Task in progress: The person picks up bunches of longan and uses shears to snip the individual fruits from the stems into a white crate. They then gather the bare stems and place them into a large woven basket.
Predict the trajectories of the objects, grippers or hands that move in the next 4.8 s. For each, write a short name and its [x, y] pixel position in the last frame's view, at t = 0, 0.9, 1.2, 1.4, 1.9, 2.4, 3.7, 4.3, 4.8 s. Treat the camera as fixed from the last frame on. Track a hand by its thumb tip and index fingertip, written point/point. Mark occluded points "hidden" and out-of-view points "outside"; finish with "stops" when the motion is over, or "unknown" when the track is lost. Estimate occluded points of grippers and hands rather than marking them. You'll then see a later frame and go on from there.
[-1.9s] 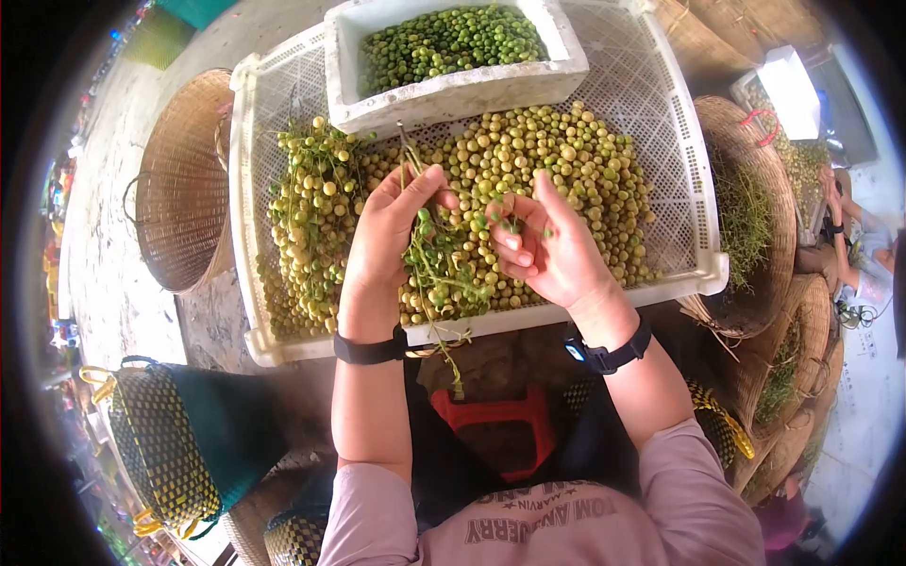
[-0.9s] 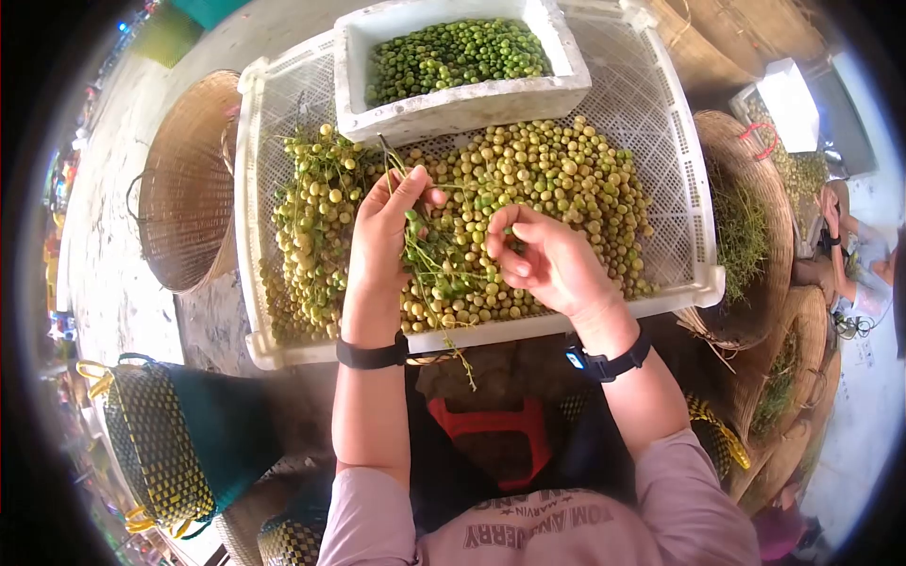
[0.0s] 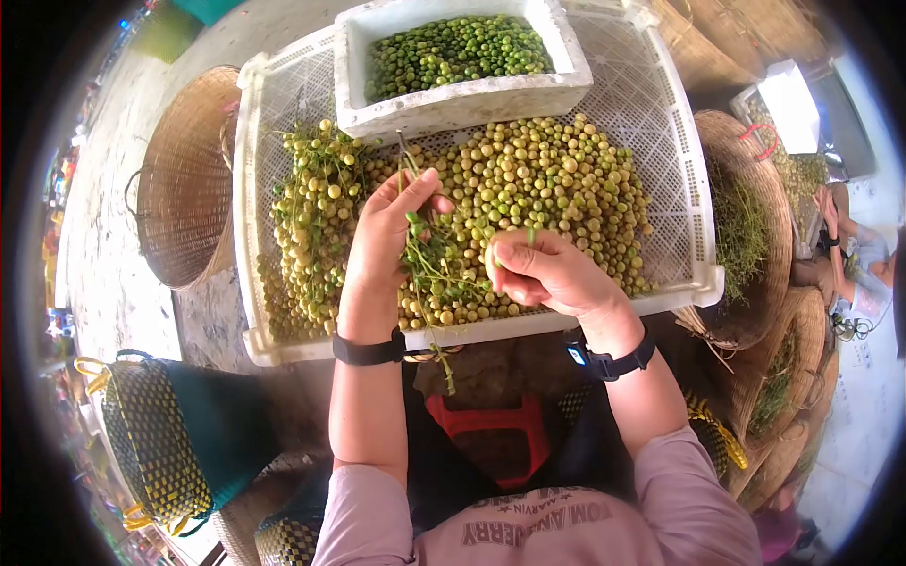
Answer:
bunch of longan stems with small green fruits: [425, 246] [427, 262] [422, 256] [426, 243] [437, 245] [415, 243] [439, 340] [455, 421] [426, 383]
left hand: [431, 171]/[434, 179] [452, 193]/[453, 206] [433, 179]/[438, 191] [415, 164]/[424, 175] [431, 168]/[436, 179] [404, 166]/[407, 175] [475, 270]/[473, 278] [489, 384]/[483, 382] [408, 300]/[416, 293]
right hand: [507, 230]/[509, 280] [513, 220]/[505, 248] [544, 193]/[525, 215] [513, 211]/[501, 216] [514, 212]/[510, 217] [541, 201]/[530, 211] [583, 174]/[566, 169] [527, 89]/[491, 96] [528, 396]/[540, 392]

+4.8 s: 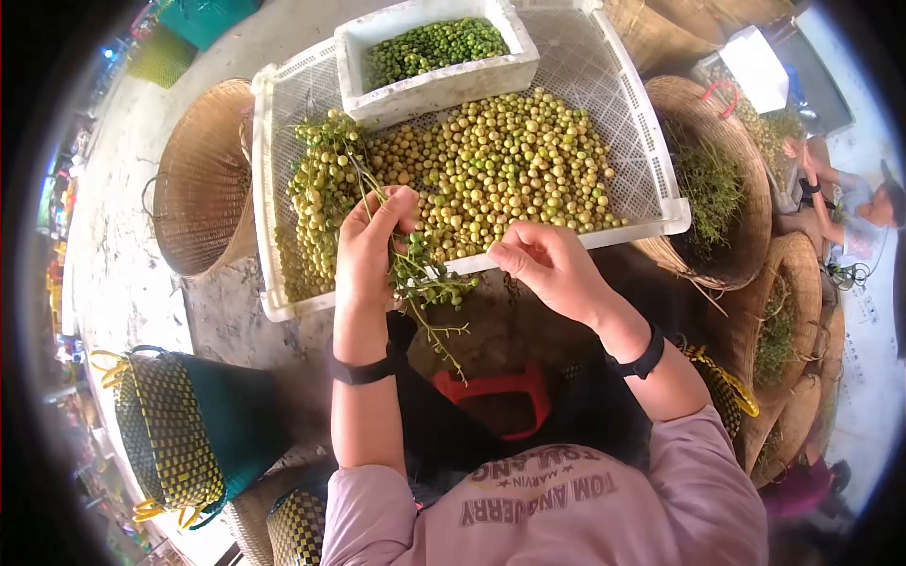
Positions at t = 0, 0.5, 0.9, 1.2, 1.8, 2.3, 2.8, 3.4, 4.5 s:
bunch of longan stems with small green fruits: [415, 263] [417, 192] [419, 190] [421, 182] [419, 175] stops
left hand: [399, 191]/[406, 193] [384, 143]/[397, 151] [389, 143]/[398, 151] [379, 141]/[391, 146] [372, 133]/[386, 138] [376, 132]/[388, 139] [378, 132]/[385, 141] [390, 134]/[398, 140] [382, 137]/[387, 149]
right hand: [493, 254]/[508, 266] [488, 160]/[479, 178] [462, 173]/[464, 189] [473, 167]/[471, 188] [462, 181]/[475, 186] [474, 174]/[481, 203] [492, 158]/[489, 183] [487, 162]/[481, 182] [470, 190]/[470, 183]

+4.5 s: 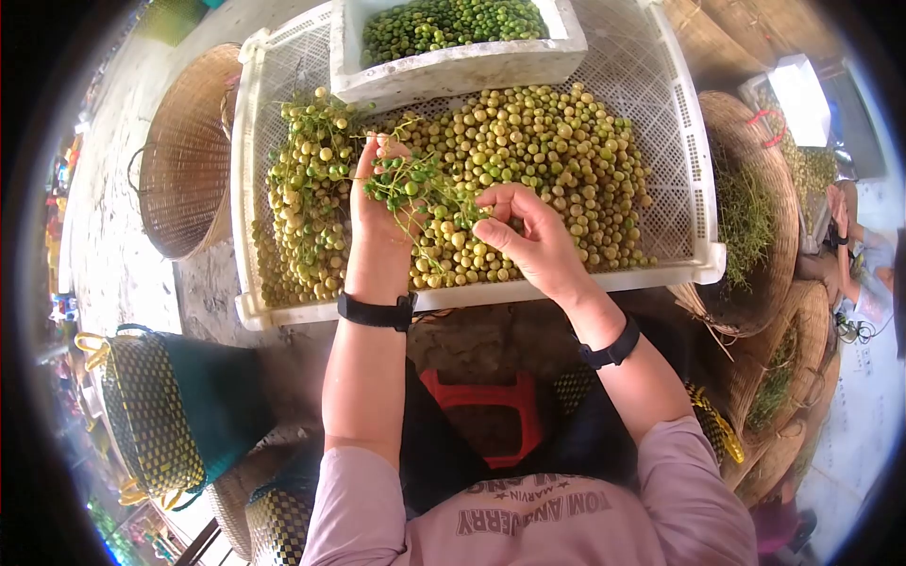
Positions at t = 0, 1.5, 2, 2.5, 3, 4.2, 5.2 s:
bunch of longan stems with small green fruits: [413, 184] [448, 183] [416, 148] [479, 178] [478, 188] [468, 201] [466, 212]
left hand: [372, 134]/[376, 153] [409, 130]/[421, 131] [381, 123]/[399, 121] [465, 139]/[478, 141] [464, 135]/[476, 137] [466, 143]/[474, 144] [480, 156]/[487, 162]
right hand: [480, 227]/[480, 212] [531, 193]/[530, 215] [572, 185]/[553, 193] [534, 181]/[521, 215] [545, 194]/[531, 216] [572, 167]/[547, 190] [538, 179]/[519, 205]

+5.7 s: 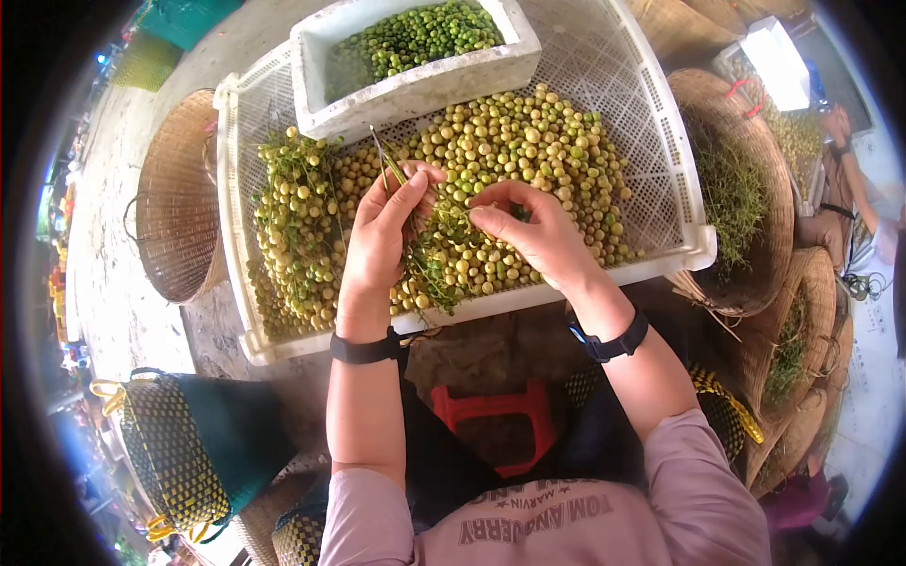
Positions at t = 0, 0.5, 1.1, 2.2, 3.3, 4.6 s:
bunch of longan stems with small green fruits: [422, 241] [355, 259] [295, 264] [312, 272] [362, 241] [366, 247]
left hand: [417, 176]/[433, 175] [326, 192]/[343, 185] [258, 207]/[278, 199] [260, 209]/[275, 199] [320, 181]/[338, 178] [321, 169]/[326, 208]
right hand: [475, 208]/[472, 211] [542, 155]/[525, 158] [386, 145]/[401, 142] [457, 289]/[456, 286] [427, 220]/[423, 241] [460, 204]/[454, 211]

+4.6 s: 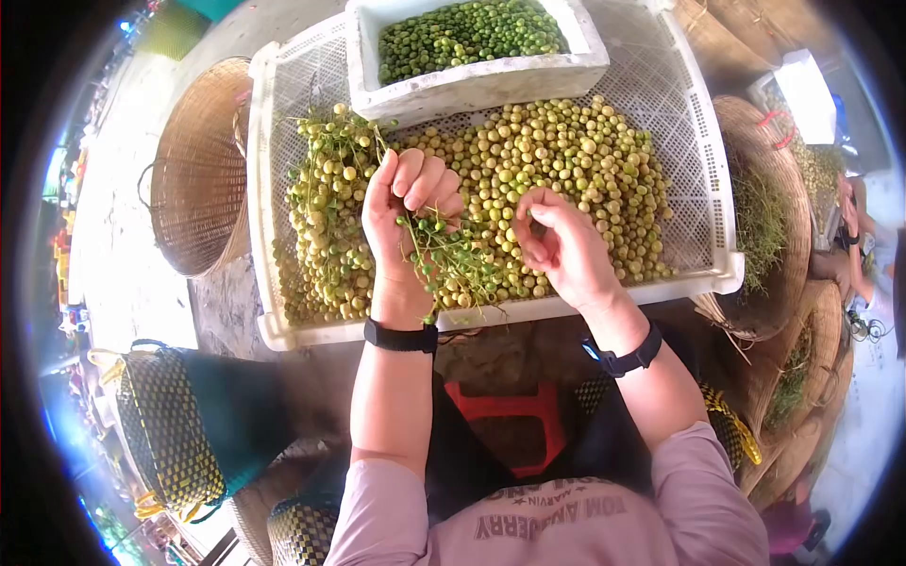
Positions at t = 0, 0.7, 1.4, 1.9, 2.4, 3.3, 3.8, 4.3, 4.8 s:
bunch of longan stems with small green fruits: [436, 241] [488, 245] [451, 234] [470, 214] [496, 231] [486, 240] [465, 229] [470, 228] [458, 221]
left hand: [394, 150]/[396, 194] [498, 175]/[503, 202] [427, 157]/[437, 176] [457, 156]/[460, 164] [511, 185]/[504, 188] [483, 166]/[485, 176] [442, 161]/[445, 164] [442, 159]/[445, 163] [416, 151]/[424, 155]
right hand: [535, 208]/[529, 215] [540, 199]/[537, 205] [495, 241]/[498, 254] [581, 190]/[567, 196] [528, 208]/[524, 218] [509, 240]/[511, 255] [553, 203]/[532, 226] [522, 225]/[514, 229] [549, 220]/[529, 233]

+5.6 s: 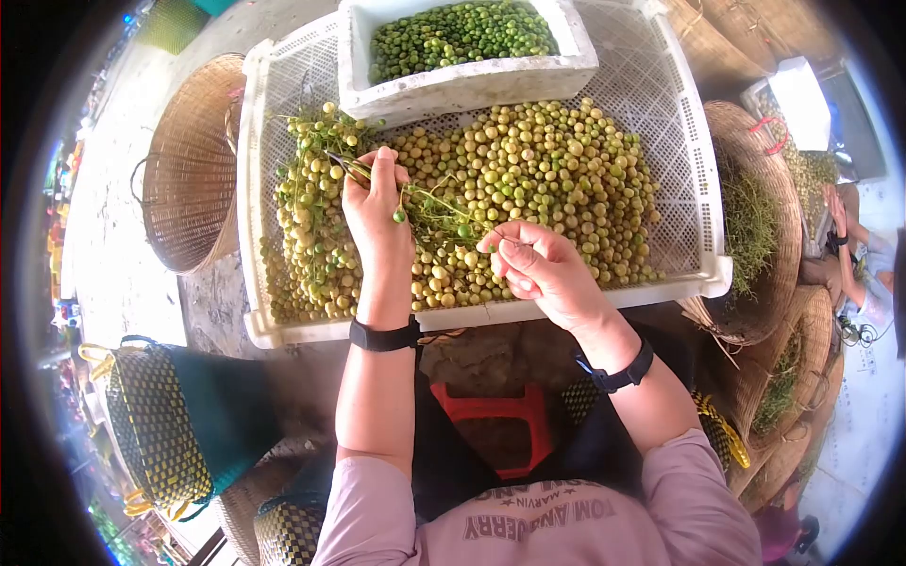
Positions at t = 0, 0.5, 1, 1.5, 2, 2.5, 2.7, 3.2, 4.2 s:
bunch of longan stems with small green fruits: [432, 212] [433, 210] [437, 209] [434, 217] [447, 228] [431, 232] [445, 241] [431, 235] [422, 255]
left hand: [382, 150]/[388, 155] [380, 147]/[388, 155] [387, 147]/[391, 157] [387, 143]/[395, 147] [412, 150]/[423, 150] [382, 145]/[396, 152] [414, 150]/[428, 159] [391, 147]/[403, 149] [395, 150]/[408, 152]
right hand: [508, 240]/[490, 252] [510, 243]/[493, 251] [519, 225]/[490, 242] [534, 221]/[509, 242] [506, 236]/[490, 256] [533, 231]/[521, 254] [505, 232]/[491, 250] [515, 231]/[501, 243] [472, 260]/[466, 271]

